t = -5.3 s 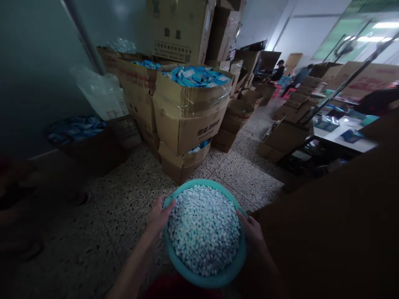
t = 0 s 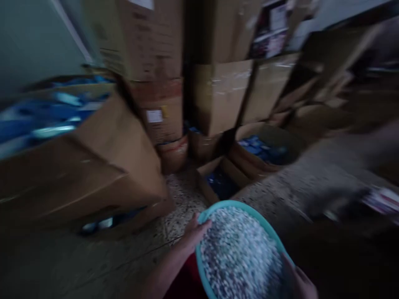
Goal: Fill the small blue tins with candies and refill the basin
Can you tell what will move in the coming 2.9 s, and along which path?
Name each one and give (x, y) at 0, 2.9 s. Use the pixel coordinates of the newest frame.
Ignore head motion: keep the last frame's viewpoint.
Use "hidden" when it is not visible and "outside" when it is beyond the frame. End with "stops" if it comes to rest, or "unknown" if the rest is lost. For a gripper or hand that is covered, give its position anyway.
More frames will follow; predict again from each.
teal plastic basin of candies: (244, 256) outside

